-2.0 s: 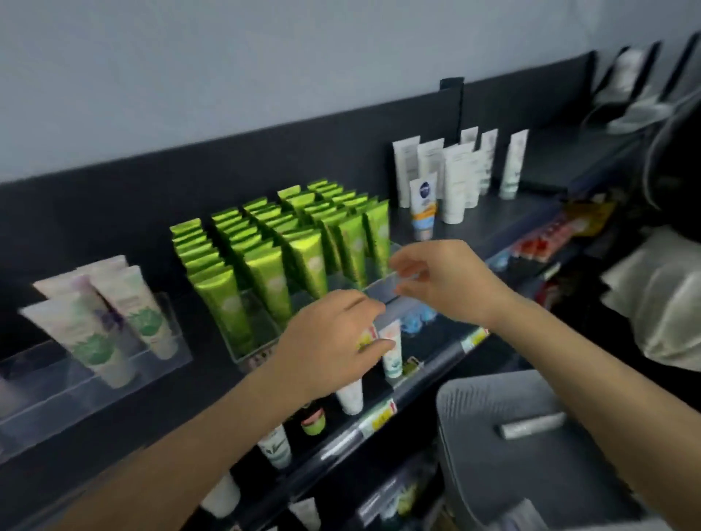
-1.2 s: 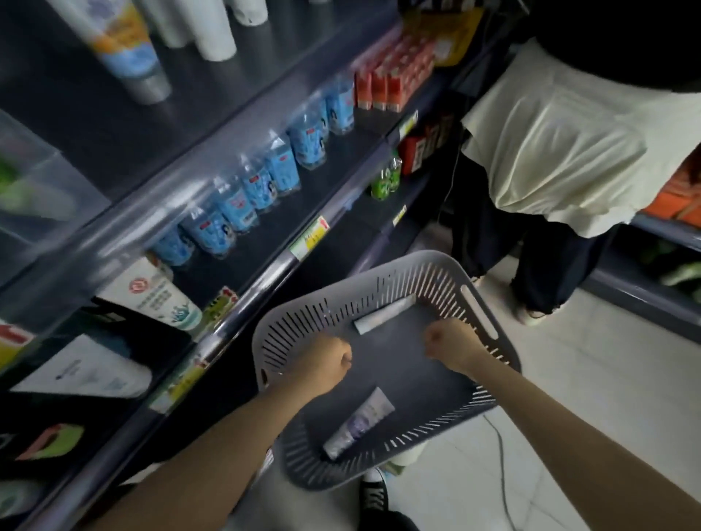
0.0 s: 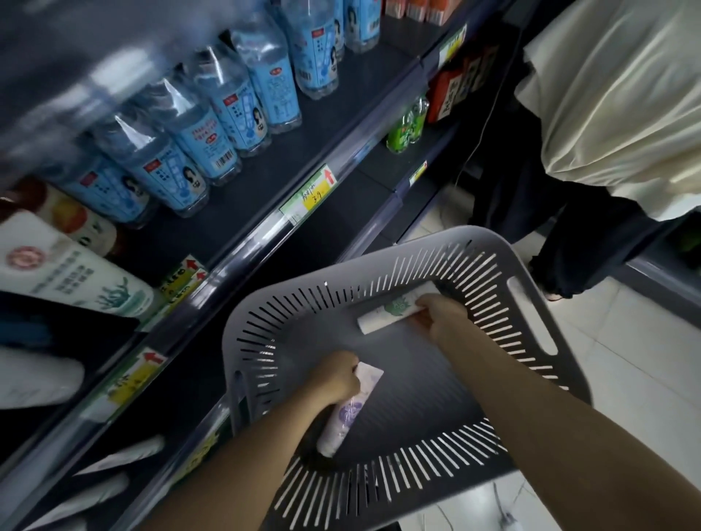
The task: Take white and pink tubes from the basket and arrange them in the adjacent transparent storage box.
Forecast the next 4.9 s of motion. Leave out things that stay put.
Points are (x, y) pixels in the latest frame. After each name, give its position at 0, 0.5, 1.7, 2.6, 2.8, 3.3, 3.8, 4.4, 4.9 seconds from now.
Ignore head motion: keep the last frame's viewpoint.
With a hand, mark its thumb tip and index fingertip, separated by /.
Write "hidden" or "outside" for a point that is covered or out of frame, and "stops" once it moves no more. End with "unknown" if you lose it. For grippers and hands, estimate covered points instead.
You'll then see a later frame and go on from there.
pink tube with purple label: (348, 411) (329, 398) hidden hidden hidden hidden hidden hidden hidden
left hand: (350, 382)/(348, 382) (322, 352)/(319, 360) unknown
right hand: (409, 305)/(415, 304) (415, 289)/(420, 296) unknown

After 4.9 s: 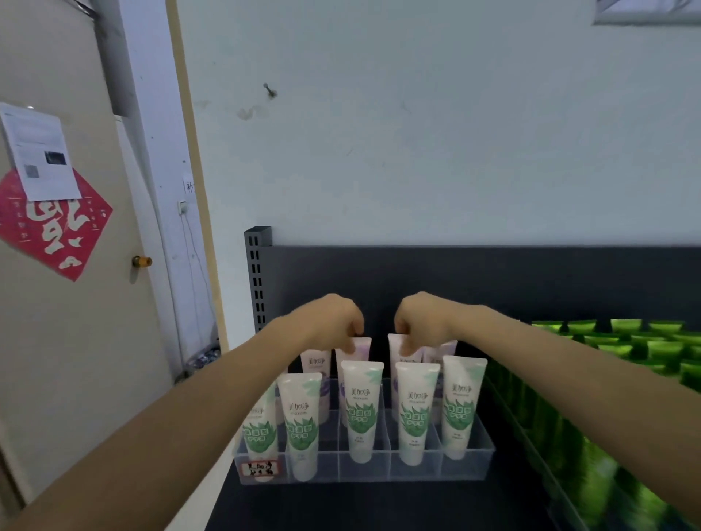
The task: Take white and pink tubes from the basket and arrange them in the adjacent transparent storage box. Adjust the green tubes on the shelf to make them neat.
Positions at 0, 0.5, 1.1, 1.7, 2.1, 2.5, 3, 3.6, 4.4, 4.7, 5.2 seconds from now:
left hand: (354, 344)/(359, 332) (358, 341)/(362, 330) (371, 318)/(373, 317) (423, 354)/(415, 341) (408, 367)/(408, 356) (404, 348)/(393, 337) (301, 397)/(297, 385) (294, 386)/(291, 354) (262, 384)/(267, 351) (353, 363)/(354, 324) (592, 415)/(575, 376)
right hand: (402, 351)/(408, 347) (400, 354)/(410, 349) (452, 345)/(451, 344) (453, 347)/(459, 343) (471, 365)/(472, 364) (450, 350)/(443, 337) (353, 366)/(359, 359) (324, 357)/(321, 336) (323, 356)/(318, 334) (392, 335)/(384, 309) (608, 374)/(593, 362)

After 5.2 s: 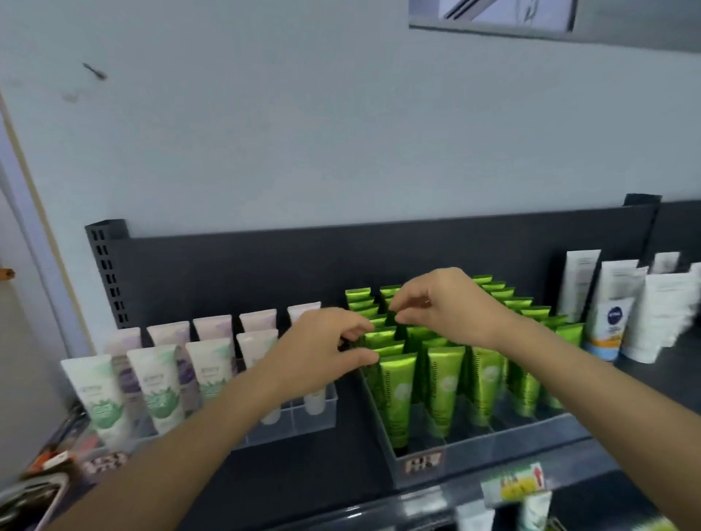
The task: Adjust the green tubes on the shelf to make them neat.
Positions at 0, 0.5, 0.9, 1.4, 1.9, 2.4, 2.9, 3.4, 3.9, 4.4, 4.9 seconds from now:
left hand: (380, 351)/(377, 323) (401, 365)/(397, 355) (404, 362)/(396, 346) (413, 365)/(405, 343) (415, 348)/(404, 336) (399, 330)/(395, 315) (386, 295)/(388, 307) (363, 288)/(367, 290) (402, 278)/(404, 282) (440, 283)/(436, 287) (523, 300)/(519, 304)
right hand: (395, 317)/(388, 310) (445, 356)/(430, 344) (448, 350)/(430, 344) (435, 333)/(423, 330) (433, 338)/(427, 336) (412, 310)/(408, 310) (407, 306)/(409, 305) (402, 305)/(406, 305) (436, 279)/(431, 278) (454, 307)/(446, 301) (553, 308)/(548, 302)

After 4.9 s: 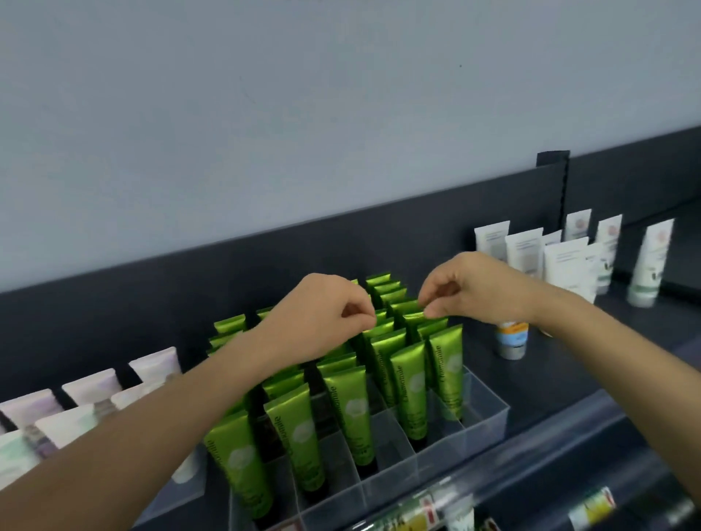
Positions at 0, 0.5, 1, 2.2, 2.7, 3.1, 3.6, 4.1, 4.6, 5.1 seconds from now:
left hand: (377, 316)/(377, 320) (387, 311)/(385, 314) (378, 302)/(377, 303) (391, 319)/(374, 324) (373, 311)/(365, 312) (351, 280)/(345, 291) (351, 292)/(344, 295) (352, 274)/(332, 285) (342, 282)/(345, 283) (341, 259)/(325, 269)
right hand: (423, 314)/(419, 307) (450, 316)/(447, 312) (444, 322)/(438, 319) (427, 311)/(423, 307) (413, 305)/(406, 301) (409, 285)/(406, 285) (398, 294)/(395, 290) (392, 275)/(394, 278) (391, 282)/(388, 282) (390, 281)/(388, 281)

